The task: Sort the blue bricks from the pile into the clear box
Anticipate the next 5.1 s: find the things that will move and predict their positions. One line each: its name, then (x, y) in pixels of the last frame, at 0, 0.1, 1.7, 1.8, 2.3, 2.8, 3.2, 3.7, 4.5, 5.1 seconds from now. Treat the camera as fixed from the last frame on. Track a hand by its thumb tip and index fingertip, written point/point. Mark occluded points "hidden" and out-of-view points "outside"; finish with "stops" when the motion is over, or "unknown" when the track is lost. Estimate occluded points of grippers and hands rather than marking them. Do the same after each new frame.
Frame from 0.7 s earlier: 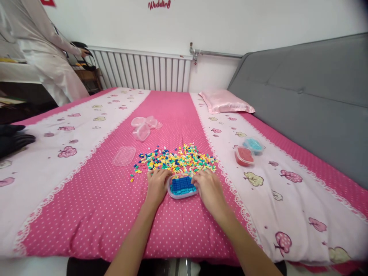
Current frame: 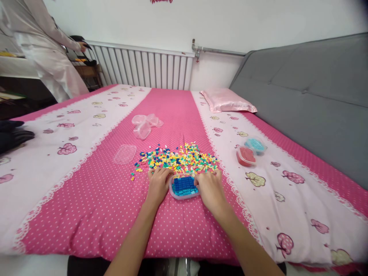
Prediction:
left hand: (173, 175)/(174, 175) (173, 174)/(174, 175) (174, 175)/(174, 175) (174, 175)/(175, 175) (173, 175)/(174, 176) (171, 174)/(173, 175) (172, 172)/(173, 172) (171, 171)/(172, 173) (165, 172)/(170, 170) (178, 188)/(184, 182)

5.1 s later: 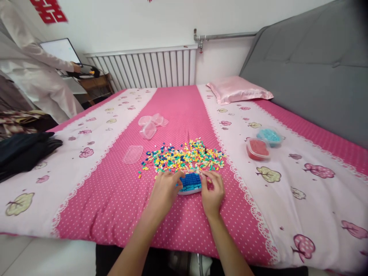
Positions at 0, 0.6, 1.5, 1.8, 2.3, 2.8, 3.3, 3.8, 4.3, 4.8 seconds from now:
small dark blue brick: hidden hidden hidden hidden hidden (168, 165) (181, 182) hidden hidden hidden
left hand: (179, 185)/(185, 179) (178, 181)/(181, 177) (196, 179)/(199, 178) (171, 169)/(173, 170) (170, 168)/(172, 170) (169, 166)/(169, 169) (180, 182)/(182, 186) (179, 183)/(179, 190) (179, 185)/(180, 188) (178, 186)/(180, 182)
right hand: (205, 175)/(201, 172) (206, 175)/(203, 170) (198, 180)/(197, 175) (200, 178)/(198, 174) stops

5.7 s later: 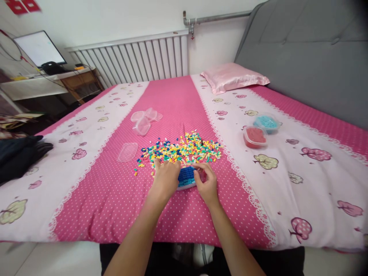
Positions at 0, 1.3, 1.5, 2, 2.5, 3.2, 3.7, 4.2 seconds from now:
small dark blue brick: hidden (185, 169) (186, 168) (176, 178) hidden hidden hidden hidden
left hand: (173, 177)/(178, 173) (181, 172)/(184, 174) (182, 173)/(184, 174) (171, 177)/(174, 184) (171, 177)/(174, 184) (171, 178)/(173, 182) (168, 175)/(170, 178) (158, 164)/(158, 159)
right hand: (196, 170)/(192, 165) (185, 175)/(185, 166) (187, 176)/(187, 167) (201, 170)/(201, 160) (200, 170)/(199, 161) (199, 171)/(198, 162) (199, 170)/(198, 162) (196, 172)/(193, 165)

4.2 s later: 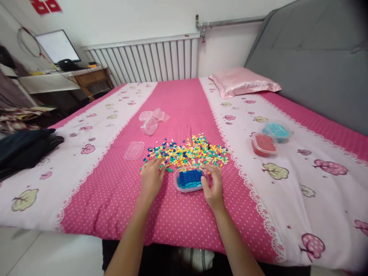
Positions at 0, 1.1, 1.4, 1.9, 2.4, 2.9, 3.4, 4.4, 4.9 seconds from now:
small dark blue brick: hidden (160, 164) (182, 176) (181, 181) (189, 176) (186, 183) (186, 184) (184, 183) hidden
left hand: (165, 164)/(165, 159) (163, 162)/(164, 160) (177, 174)/(180, 174) (184, 185)/(180, 176) (178, 184)/(177, 175) (175, 185)/(181, 185) (175, 185)/(181, 185) (174, 184)/(179, 182) (152, 170)/(157, 168)
right hand: (203, 175)/(200, 167) (196, 180)/(192, 173) (189, 183)/(185, 178) (183, 187)/(181, 184) (194, 178)/(190, 178) (190, 182)/(186, 185) (191, 184)/(187, 187) (188, 181)/(185, 185) (213, 176)/(210, 178)

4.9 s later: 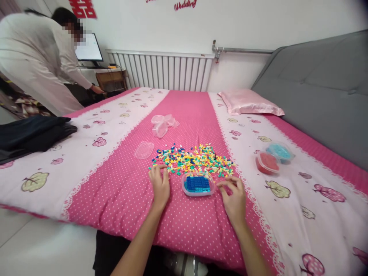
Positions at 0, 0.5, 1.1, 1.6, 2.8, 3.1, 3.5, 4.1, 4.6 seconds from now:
small dark blue brick: (154, 161) (157, 160) (159, 158) (158, 161) (176, 178) (199, 189) (200, 189) (199, 189) (203, 183)
left hand: (164, 169)/(168, 168) (161, 162)/(164, 160) (159, 159)/(162, 158) (156, 163)/(159, 161) (172, 180)/(175, 178) (197, 191)/(203, 191) (197, 193)/(203, 192) (197, 190)/(197, 187) (198, 185)/(199, 183)
right hand: (221, 184)/(217, 185) (222, 187)/(220, 189) (221, 188)/(221, 191) (223, 188)/(222, 191) (223, 190)/(228, 183) (202, 190)/(199, 186) (201, 191)/(200, 186) (200, 192)/(199, 190) (206, 184)/(201, 183)

